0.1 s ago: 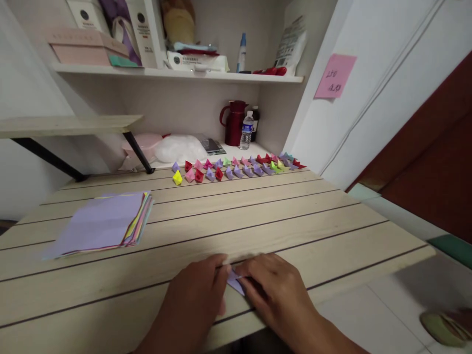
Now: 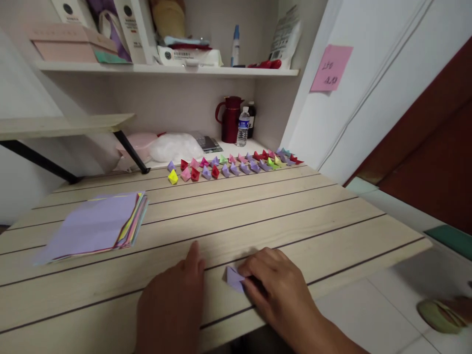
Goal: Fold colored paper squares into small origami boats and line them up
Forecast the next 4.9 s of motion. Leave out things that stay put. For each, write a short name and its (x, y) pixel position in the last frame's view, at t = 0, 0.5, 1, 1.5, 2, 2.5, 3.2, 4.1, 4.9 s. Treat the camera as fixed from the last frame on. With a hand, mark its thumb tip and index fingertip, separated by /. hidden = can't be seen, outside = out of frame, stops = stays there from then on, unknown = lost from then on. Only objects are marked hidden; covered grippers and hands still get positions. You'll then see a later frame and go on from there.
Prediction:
small folded lavender origami paper: (235, 279) (237, 275) (235, 276) (235, 274) (235, 274) (239, 270) (236, 256) (237, 290) (234, 299)
left hand: (199, 269)/(201, 256) (235, 287)/(232, 270) (233, 284)/(229, 276) (232, 283)/(232, 283) (233, 303)/(235, 285) (229, 304)/(236, 279) (211, 283)/(211, 263) (227, 276)/(224, 291) (219, 285)/(223, 284)
right hand: (247, 276)/(243, 282) (248, 274)/(247, 280) (249, 277)/(247, 284) (247, 276)/(237, 281) (257, 271)/(242, 280) (255, 274)/(241, 253) (235, 248)/(240, 250) (252, 274)/(240, 248) (245, 294)/(239, 299)

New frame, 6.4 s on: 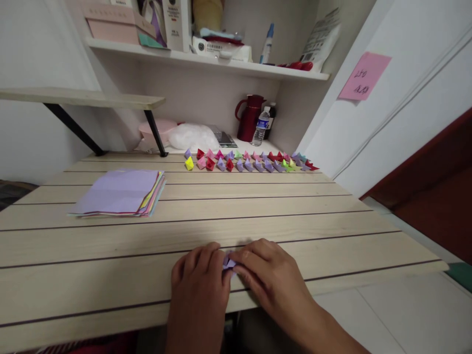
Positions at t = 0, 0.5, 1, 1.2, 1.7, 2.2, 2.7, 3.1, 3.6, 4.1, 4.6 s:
small folded lavender origami paper: (229, 263) (228, 260) (238, 256) (238, 257) (239, 266) (256, 244) (259, 258) (259, 257) (249, 257) (242, 260) (257, 276)
left hand: (218, 269)/(224, 257) (217, 270)/(227, 259) (217, 269)/(225, 257) (222, 265)/(225, 251) (229, 271)/(232, 260) (237, 256)/(236, 249) (235, 264)/(248, 259) (235, 271)/(242, 262) (235, 259)/(233, 253) (236, 262)/(235, 271) (249, 283)/(259, 283)
right hand: (237, 266)/(228, 260) (236, 265)/(227, 264) (247, 260)/(236, 260) (255, 267)/(235, 260) (244, 277)/(241, 260) (264, 248)/(261, 252) (261, 267)/(258, 242) (265, 265)/(270, 272) (254, 262)/(257, 273) (261, 268)/(247, 275) (257, 268)/(258, 276)

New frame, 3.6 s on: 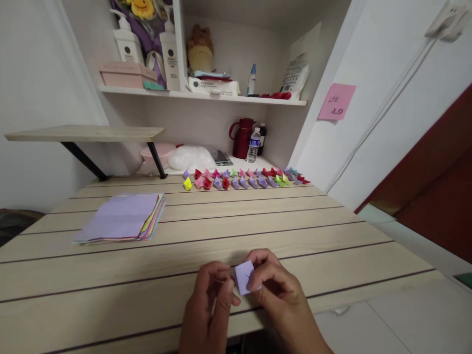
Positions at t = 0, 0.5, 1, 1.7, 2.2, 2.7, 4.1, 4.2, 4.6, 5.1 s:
small folded lavender origami paper: (244, 277) (238, 281) (251, 296) (246, 286) (243, 285) (250, 287) (248, 284) (248, 284) (249, 283) (225, 244)
left hand: (230, 279)/(229, 274) (232, 283)/(232, 292) (244, 303)/(254, 304) (238, 300)/(249, 298) (238, 293)/(248, 302) (239, 292)/(247, 302) (244, 282)/(242, 289) (244, 282)/(245, 292) (245, 281)/(243, 290) (225, 242)/(227, 245)
right hand: (249, 282)/(252, 293) (256, 287)/(242, 295) (250, 287)/(252, 296) (256, 285)/(254, 292) (251, 285)/(249, 292) (247, 300)/(245, 279) (249, 279)/(259, 286) (248, 279)/(255, 284) (249, 271)/(255, 283) (254, 251)/(244, 229)

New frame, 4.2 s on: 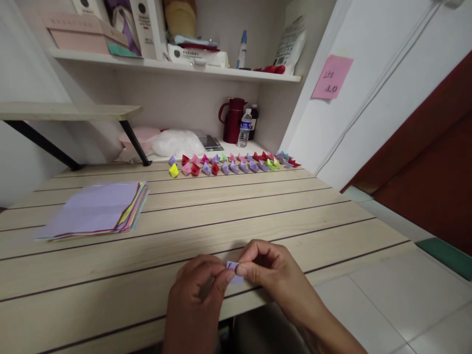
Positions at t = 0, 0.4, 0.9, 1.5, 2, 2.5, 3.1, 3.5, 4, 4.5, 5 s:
small folded lavender origami paper: (235, 271) (236, 269) (209, 232) (212, 232) (214, 189) (211, 189) (220, 185) (216, 191) (211, 195) (216, 195) (218, 195)
left hand: (230, 269)/(232, 279) (232, 268)/(229, 277) (208, 231)/(212, 233) (215, 233)/(218, 236) (219, 189)/(216, 197) (213, 192)/(213, 204) (213, 191)/(214, 198) (212, 190)/(211, 211) (209, 191)/(202, 210) (211, 193)/(205, 216) (213, 194)/(209, 216)
right hand: (234, 266)/(242, 270) (235, 258)/(241, 269) (239, 238)/(230, 215) (216, 220)/(218, 246) (213, 186)/(222, 196) (212, 185)/(216, 198) (222, 179)/(224, 193) (219, 186)/(220, 200) (216, 192)/(213, 188) (213, 201)/(212, 189) (218, 199)/(210, 188)

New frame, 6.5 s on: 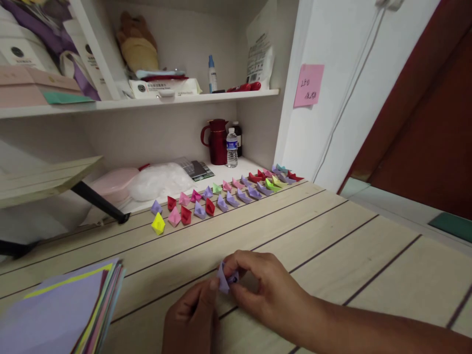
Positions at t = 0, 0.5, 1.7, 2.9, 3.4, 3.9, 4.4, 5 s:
small folded lavender origami paper: (227, 276) (225, 279) (227, 283) (228, 283) (228, 282) (228, 282) (229, 283) (234, 269)
left hand: (221, 276)/(217, 314) (217, 276)/(216, 315) (215, 277)/(217, 316) (217, 277)/(217, 304) (220, 281)/(221, 298) (219, 279)/(218, 308) (222, 280)/(219, 308) (224, 288)/(211, 265)
right hand: (235, 288)/(225, 287) (231, 292)/(219, 285) (229, 293)/(217, 286) (232, 294)/(217, 284) (235, 284)/(223, 287) (235, 294)/(220, 284) (239, 279)/(221, 281) (236, 264)/(235, 271)

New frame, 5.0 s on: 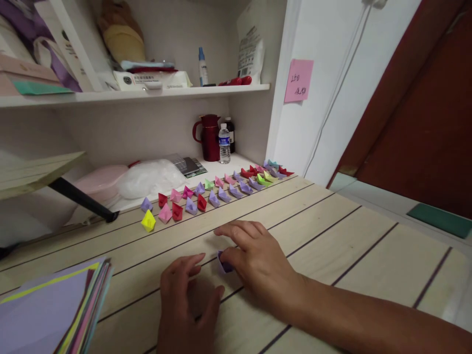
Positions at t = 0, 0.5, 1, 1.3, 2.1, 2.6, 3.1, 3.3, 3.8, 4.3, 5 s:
small folded lavender origami paper: (223, 262) (220, 288) (225, 291) (224, 289) (228, 292) (229, 293) (231, 284) (229, 285) (239, 295) (230, 291) (226, 280)
left hand: (213, 281)/(200, 259) (212, 290)/(215, 277) (218, 300)/(221, 295) (219, 301)/(227, 285) (219, 298)/(222, 296) (221, 305)/(224, 302) (209, 295)/(206, 300) (216, 297)/(211, 261) (226, 307)/(236, 307) (222, 297)/(224, 300) (219, 289)/(216, 297)
right hand: (225, 257)/(224, 264) (224, 276)/(218, 282) (231, 276)/(223, 282) (227, 277)/(226, 280) (227, 281)/(225, 287) (232, 292)/(230, 292) (234, 280)/(233, 280) (234, 283)/(233, 283) (235, 284)/(232, 287) (229, 286)/(229, 292) (226, 295)/(210, 269)

